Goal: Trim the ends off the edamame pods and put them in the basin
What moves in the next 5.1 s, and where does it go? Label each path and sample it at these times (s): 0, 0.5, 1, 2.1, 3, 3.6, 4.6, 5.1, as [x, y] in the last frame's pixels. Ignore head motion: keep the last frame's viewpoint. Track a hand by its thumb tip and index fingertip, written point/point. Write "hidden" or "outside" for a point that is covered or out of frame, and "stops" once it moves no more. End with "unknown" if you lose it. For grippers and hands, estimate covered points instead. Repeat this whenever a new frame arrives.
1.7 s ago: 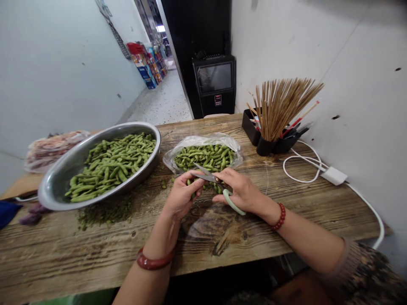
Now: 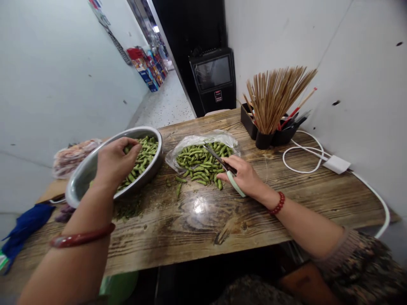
scissors with pale green handles: [225, 167] [224, 167] [226, 168] [225, 168] [226, 165] [221, 172] [219, 181] [221, 175]
handful of green edamame pods: hidden hidden [174, 186] [179, 178] [198, 170] [195, 173] [195, 179] [190, 179]
left hand: [142, 149]/[140, 147] [181, 183]/[187, 181] [174, 188]/[175, 183] [183, 180]/[185, 174] [207, 173]/[204, 170] [202, 174]/[203, 173] [206, 179]/[207, 177] [199, 173]/[197, 173]
right hand: [217, 177]/[218, 162] [217, 179]/[217, 162] [218, 178]/[217, 163] [217, 179]/[217, 163] [218, 176]/[217, 160] [216, 187]/[213, 168] [215, 196]/[210, 177] [214, 190]/[211, 170]

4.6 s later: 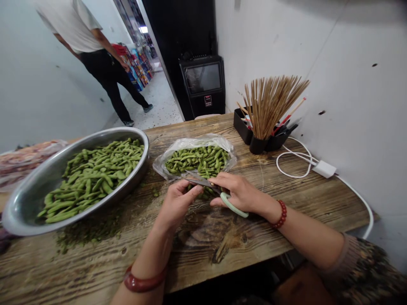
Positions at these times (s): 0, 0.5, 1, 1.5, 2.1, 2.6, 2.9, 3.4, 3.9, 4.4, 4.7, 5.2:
scissors with pale green handles: [217, 189] [219, 182] [217, 186] [217, 188] [218, 184] [220, 181] [220, 181] [221, 179] [220, 180] [220, 181] [219, 183] [217, 184]
handful of green edamame pods: [190, 188] [185, 188] [187, 187] [186, 189] [189, 186] [191, 188] [191, 187] [179, 186] [188, 193] [186, 187] [189, 184] [185, 185]
left hand: [203, 187]/[203, 185] [195, 181]/[192, 181] [199, 185]/[198, 180] [200, 186]/[198, 183] [199, 182]/[199, 181] [187, 176]/[196, 169] [188, 176]/[197, 171] [186, 178]/[185, 172] [197, 196]/[195, 195] [198, 185]/[194, 184] [197, 182]/[200, 176] [199, 183]/[194, 182]
right hand: [213, 206]/[207, 185] [212, 200]/[208, 177] [212, 206]/[206, 178] [211, 207]/[205, 181] [213, 199]/[209, 181] [214, 194]/[211, 178] [214, 194]/[211, 178] [215, 193]/[212, 176] [215, 193]/[212, 176] [214, 193]/[211, 177] [214, 195]/[210, 178] [214, 199]/[208, 178]

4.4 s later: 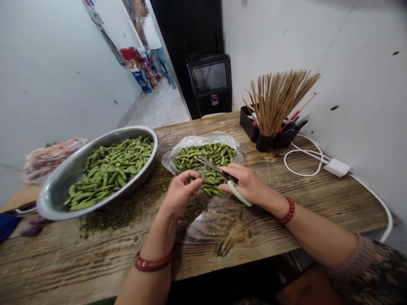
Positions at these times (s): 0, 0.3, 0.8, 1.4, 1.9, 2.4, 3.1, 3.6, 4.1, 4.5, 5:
scissors with pale green handles: [225, 176] [224, 178] [223, 180] [221, 184] [222, 183] [222, 182] [222, 180] [223, 180] [224, 177] stops
left hand: [204, 180]/[200, 179] [203, 177]/[206, 171] [204, 178]/[200, 177] [210, 181]/[209, 179] [210, 180]/[210, 186] [208, 180]/[209, 182] [203, 176]/[200, 174] [204, 177]/[201, 177] [186, 170]/[186, 172] [193, 181]/[187, 186] [201, 181]/[197, 181]
right hand: [219, 188]/[216, 172] [219, 190]/[216, 174] [220, 194]/[213, 173] [218, 198]/[211, 176] [217, 199]/[212, 177] [218, 195]/[213, 178] [217, 198]/[213, 173] [217, 195]/[213, 176] [218, 190]/[216, 172] stops

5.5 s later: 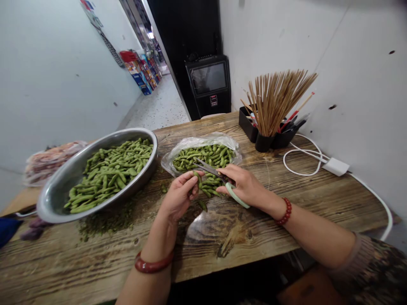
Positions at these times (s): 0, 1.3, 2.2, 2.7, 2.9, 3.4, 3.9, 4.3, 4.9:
handful of green edamame pods: [193, 180] [192, 184] [189, 187] [192, 187] [192, 187] [189, 188] [203, 185] [197, 185] [195, 184]
left hand: [200, 178]/[203, 175] [207, 183]/[205, 181] [197, 177]/[195, 176] [200, 179]/[199, 177] [201, 179]/[200, 179] [196, 174]/[195, 180] [208, 187]/[211, 182] [204, 185]/[205, 183] [203, 177]/[207, 174]
right hand: [218, 191]/[215, 174] [218, 198]/[211, 180] [217, 200]/[211, 175] [216, 201]/[211, 178] [217, 198]/[211, 179] [218, 191]/[216, 173] stops

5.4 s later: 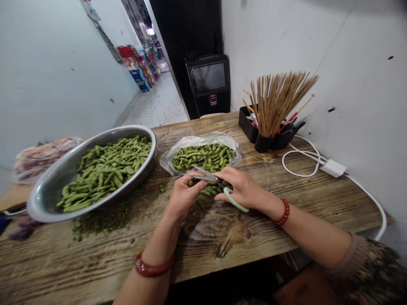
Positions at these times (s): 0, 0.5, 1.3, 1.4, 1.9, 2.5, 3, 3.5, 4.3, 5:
handful of green edamame pods: [191, 183] [192, 182] [190, 187] [190, 187] [190, 187] [199, 190] [191, 182] [190, 182] [191, 184] [187, 184]
left hand: [208, 181]/[206, 179] [206, 180]/[203, 180] [201, 177]/[199, 176] [201, 177]/[199, 176] [196, 173]/[195, 176] [208, 194]/[209, 192] [205, 182]/[201, 180] [203, 179]/[202, 177] [205, 180]/[205, 182] [198, 176]/[194, 174]
right hand: [217, 199]/[211, 177] [217, 196]/[213, 180] [216, 198]/[211, 176] [216, 199]/[211, 177] [217, 193]/[214, 175] [218, 190]/[216, 172] [217, 190]/[215, 172] [217, 199]/[211, 175] [216, 200]/[210, 179] [216, 193]/[214, 170]

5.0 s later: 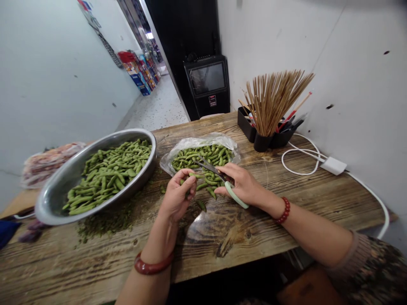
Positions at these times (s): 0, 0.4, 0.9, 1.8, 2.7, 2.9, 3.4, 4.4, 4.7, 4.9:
scissors with pale green handles: [222, 176] [220, 182] [221, 182] [221, 179] [221, 182] stops
handful of green edamame pods: [187, 185] [187, 187] [189, 188] [197, 185] [189, 184] stops
left hand: [197, 177]/[194, 175] [198, 177]/[195, 177] [199, 179]/[196, 178] [203, 186]/[204, 184] [202, 179]/[202, 176] [204, 181]/[203, 178] [206, 182]/[207, 183] [197, 177]/[192, 175] [202, 180]/[196, 178] [201, 180]/[197, 178]
right hand: [216, 194]/[213, 171] [215, 201]/[210, 175] stops

